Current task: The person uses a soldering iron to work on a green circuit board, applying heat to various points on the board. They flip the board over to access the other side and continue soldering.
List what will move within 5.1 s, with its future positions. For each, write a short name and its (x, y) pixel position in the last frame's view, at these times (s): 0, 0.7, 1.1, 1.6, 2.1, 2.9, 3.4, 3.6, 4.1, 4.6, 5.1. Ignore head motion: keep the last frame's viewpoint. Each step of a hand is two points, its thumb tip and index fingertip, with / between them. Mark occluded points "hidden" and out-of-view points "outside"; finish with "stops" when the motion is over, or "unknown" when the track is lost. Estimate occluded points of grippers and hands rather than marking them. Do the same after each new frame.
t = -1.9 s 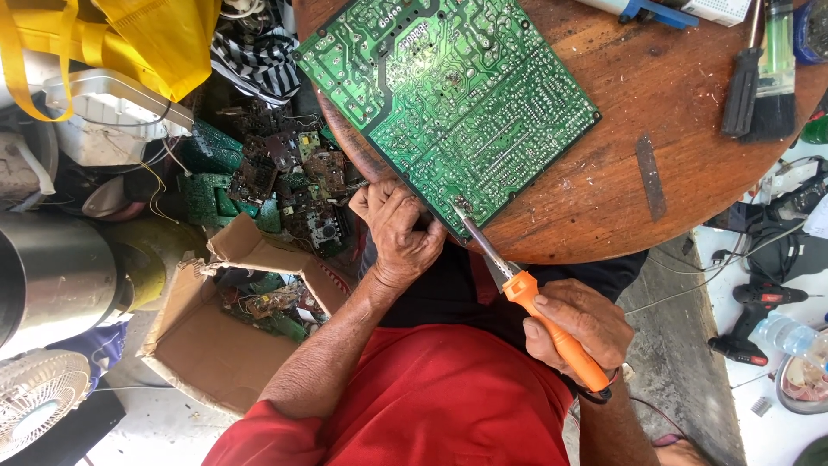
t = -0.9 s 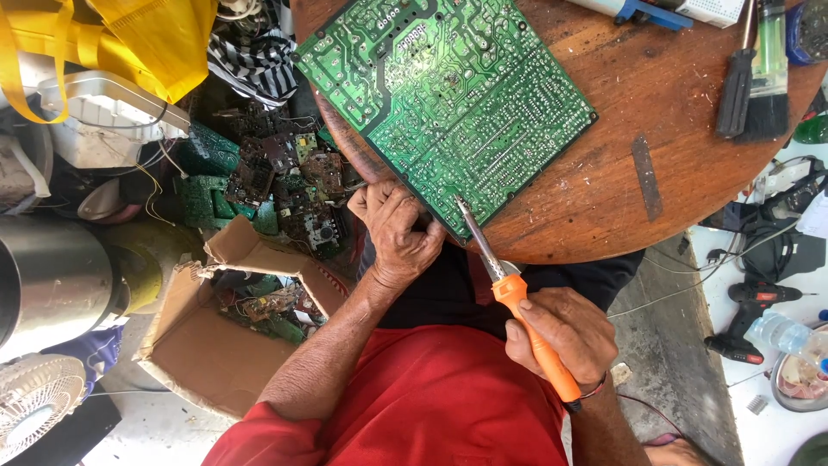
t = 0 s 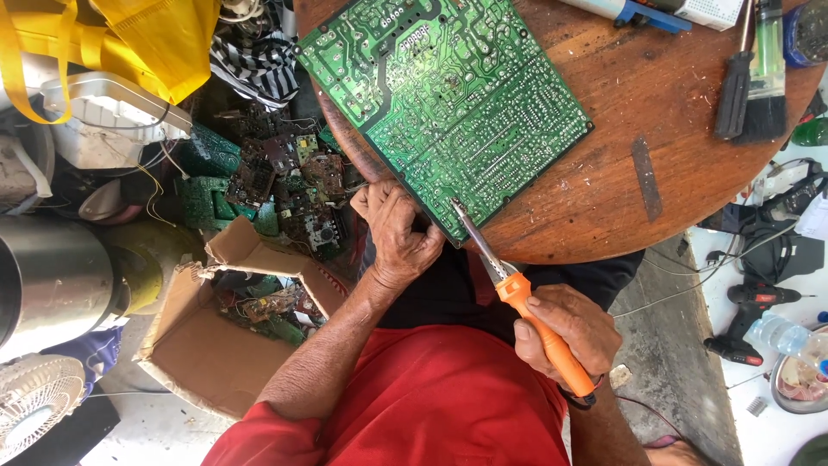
green circuit board: (442, 106) (444, 107) (445, 106) (447, 102) (440, 102) (439, 98) (436, 99) (437, 103) (463, 41) (444, 69) (440, 94)
orange-handled soldering iron: (523, 302) (522, 304) (515, 306) (525, 304) (522, 305) (511, 300) (527, 252) (525, 233) (613, 189) (572, 209) (551, 298)
left hand: (428, 212)/(422, 216) (430, 212)/(423, 215) (427, 212)/(420, 222) (435, 208)/(430, 222) (432, 210)/(424, 223) (431, 200)/(429, 207) (433, 209)/(429, 216) (460, 221)/(450, 223) (520, 179)/(517, 179) (496, 200)/(489, 200) (447, 202)/(430, 218)
right hand: (522, 321)/(532, 304) (523, 324)/(533, 306) (513, 323)/(522, 305) (526, 325)/(535, 307) (524, 327)/(533, 308) (501, 315)/(511, 305) (497, 283)/(515, 273) (482, 267)/(512, 267) (562, 216)/(598, 213) (538, 236)/(560, 233) (542, 330)/(563, 309)

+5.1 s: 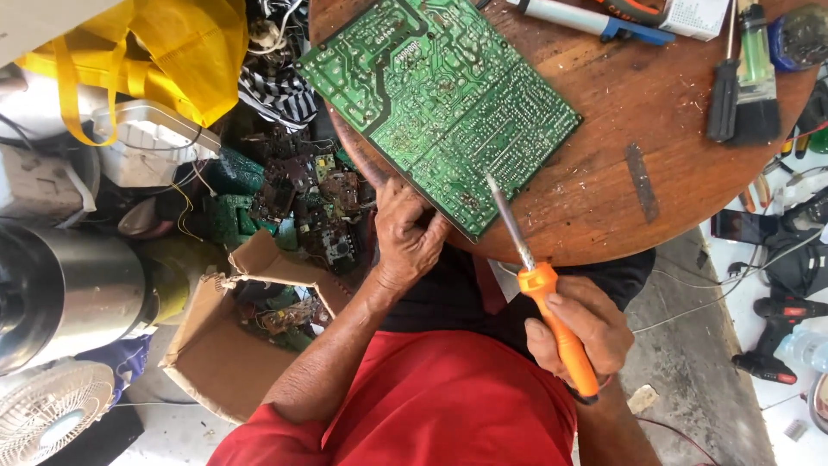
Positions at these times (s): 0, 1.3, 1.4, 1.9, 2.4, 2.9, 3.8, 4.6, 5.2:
green circuit board: (440, 109) (444, 109) (445, 110) (455, 105) (460, 100) (460, 100) (460, 100) (452, 108) (526, 55)
orange-handled soldering iron: (542, 291) (531, 295) (531, 295) (533, 265) (595, 279) (627, 301) (632, 261) (553, 226) (767, 124)
left hand: (444, 204)/(430, 220) (445, 206)/(441, 210) (447, 208)/(440, 210) (464, 222)/(453, 221) (482, 235)/(480, 229) (535, 142)/(534, 141) (471, 15)/outside (421, 217)/(417, 199) (550, 170)/(543, 141)
right hand: (535, 323)/(553, 301) (528, 314)/(536, 298) (529, 313)/(535, 294) (512, 292)/(528, 268) (566, 325)/(586, 296) (594, 341)/(617, 319) (592, 285)/(625, 276) (521, 241)/(523, 249) (702, 153)/(749, 148)

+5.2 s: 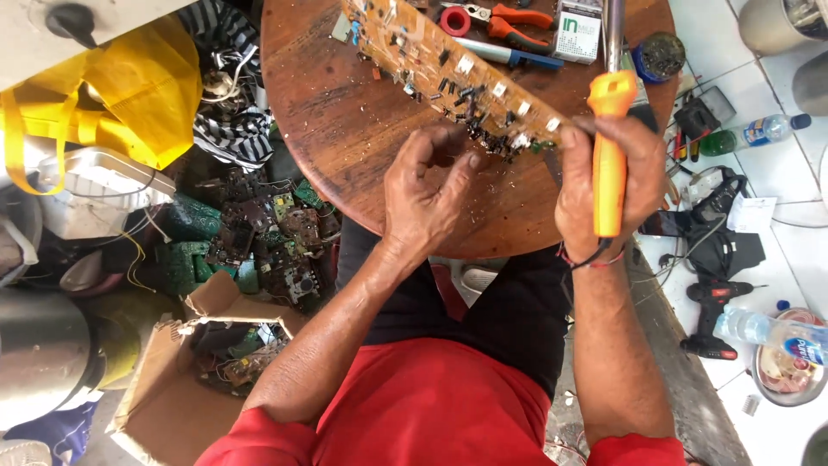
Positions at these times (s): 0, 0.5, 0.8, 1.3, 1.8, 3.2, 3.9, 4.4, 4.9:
green circuit board: (446, 78) (452, 65) (459, 74) (457, 73) (456, 75) (479, 58) (491, 113) (464, 124) (443, 124)
orange-handled soldering iron: (612, 101) (602, 83) (615, 89) (608, 97) (608, 95) (736, 60) (699, 117) (665, 135) (613, 192)
left hand: (469, 153)/(461, 132) (501, 125)/(494, 107) (466, 109)/(456, 89) (475, 93)/(472, 83) (469, 96)/(467, 82) (364, 151)/(349, 120) (452, 166)/(441, 131) (489, 155)/(485, 135) (479, 170)/(470, 157)
right hand: (576, 128)/(605, 120) (568, 112)/(598, 104) (577, 121)/(609, 117) (571, 130)/(601, 127) (573, 128)/(604, 123) (707, 81)/(757, 75) (641, 143)/(686, 152) (612, 160)/(646, 170) (565, 212)/(595, 223)

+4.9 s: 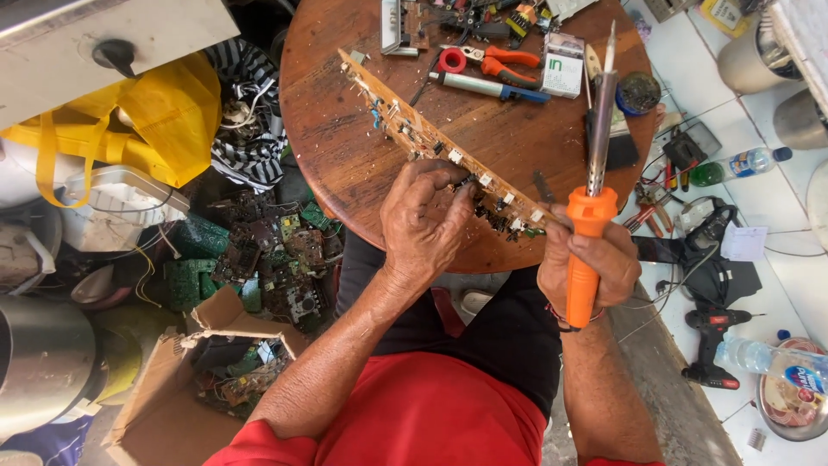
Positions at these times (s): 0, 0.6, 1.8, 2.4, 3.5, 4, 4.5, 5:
green circuit board: (442, 149) (400, 193) (390, 193) (403, 183) stops
orange-handled soldering iron: (593, 207) (504, 283) (469, 316) (462, 302) stops
left hand: (472, 186)/(464, 175) (426, 235)/(408, 233) (380, 242)/(373, 247) (383, 234)/(383, 244) (381, 235)/(382, 243) (379, 235)/(380, 244) (383, 234)/(384, 233) (383, 234)/(383, 234)
right hand: (550, 225)/(577, 235) (493, 315)/(512, 308) (472, 337)/(470, 318) (460, 317)/(462, 303) (470, 306)/(469, 294) stops

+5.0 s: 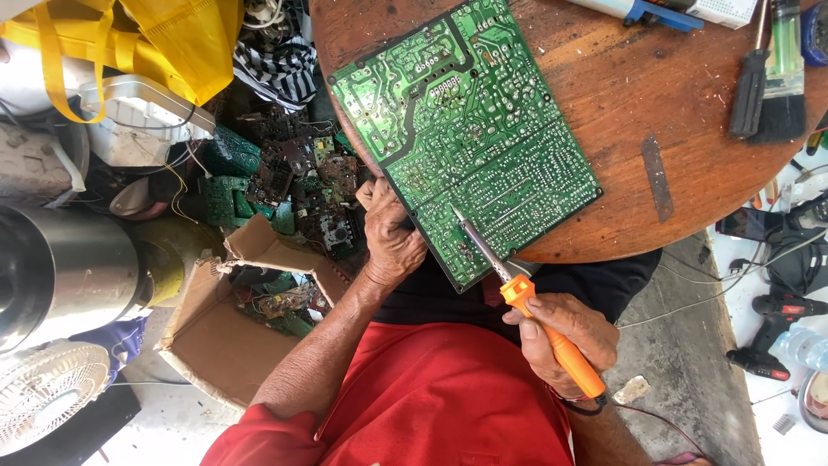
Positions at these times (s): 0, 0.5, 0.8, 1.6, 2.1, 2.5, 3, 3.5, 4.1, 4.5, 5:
orange-handled soldering iron: (527, 303) (526, 303) (523, 303) (519, 309) (520, 310) (519, 309) (516, 313) (517, 313) (517, 299) (514, 296) (502, 303)
right hand: (530, 314)/(534, 305) (529, 311)/(533, 303) (527, 313)/(529, 306) (515, 322)/(518, 310) (518, 323)/(520, 310) (515, 322)/(520, 310) (513, 320)/(514, 313) (514, 322)/(517, 314) (515, 315)/(518, 302) (510, 309)/(514, 296) (496, 314)/(492, 306)

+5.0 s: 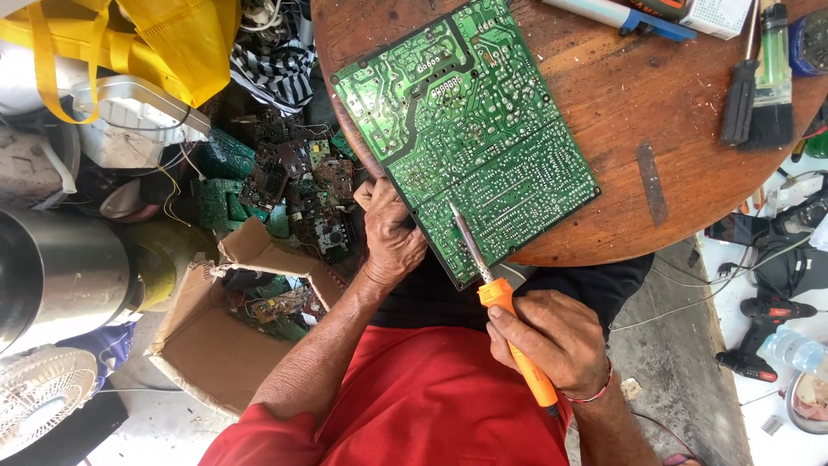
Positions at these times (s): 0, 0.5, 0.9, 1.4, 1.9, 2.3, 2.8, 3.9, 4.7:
orange-handled soldering iron: (502, 306) (503, 305) (503, 304) (504, 306) (508, 305) (512, 306) (503, 305) (487, 245) (507, 300)
left hand: (425, 210)/(431, 203) (431, 209)/(431, 206) (434, 204)/(434, 201) (428, 211)/(424, 219) (433, 211)/(431, 210) (432, 203)/(431, 210) (434, 206)/(432, 209) (439, 199)/(427, 206) (432, 198)/(425, 216)
right hand: (496, 316)/(493, 309) (496, 317)/(498, 305) (496, 317)/(499, 306) (499, 319)/(499, 309) (502, 319)/(503, 307) (506, 320)/(509, 308) (496, 315)/(496, 306) (460, 279)/(472, 263) (503, 323)/(507, 302)

